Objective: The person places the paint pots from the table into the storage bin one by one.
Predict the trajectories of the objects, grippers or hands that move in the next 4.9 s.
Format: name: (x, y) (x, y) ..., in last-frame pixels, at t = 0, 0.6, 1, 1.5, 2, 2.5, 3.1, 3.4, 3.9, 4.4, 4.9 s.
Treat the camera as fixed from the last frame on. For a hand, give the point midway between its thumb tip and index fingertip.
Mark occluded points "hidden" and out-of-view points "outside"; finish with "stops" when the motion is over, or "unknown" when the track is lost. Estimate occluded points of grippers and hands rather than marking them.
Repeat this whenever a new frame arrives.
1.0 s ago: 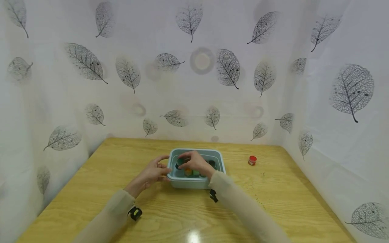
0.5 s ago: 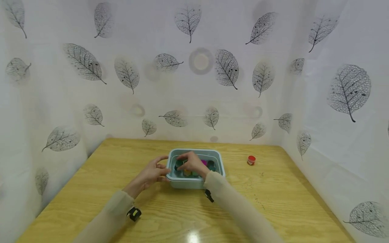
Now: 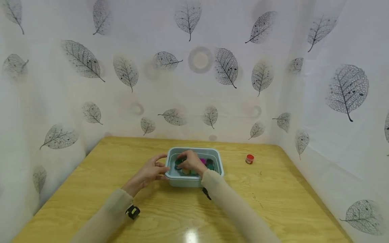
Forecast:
right hand: (176, 164) (178, 161) (179, 160) (180, 160) (188, 157) (205, 155) (224, 155) (235, 155) (246, 155) (248, 157) (245, 158)

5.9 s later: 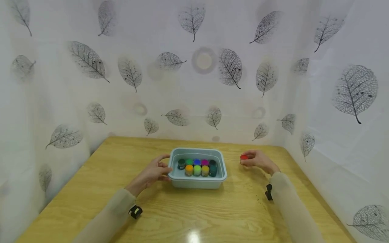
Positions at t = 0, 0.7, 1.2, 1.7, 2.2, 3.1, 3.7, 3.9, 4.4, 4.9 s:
red paint pot: (244, 159) (233, 155) (227, 151) (212, 154) (201, 158) (186, 164) (181, 169) stops
right hand: (242, 159) (230, 155) (224, 151) (209, 154) (197, 159) (182, 165) (178, 170) stops

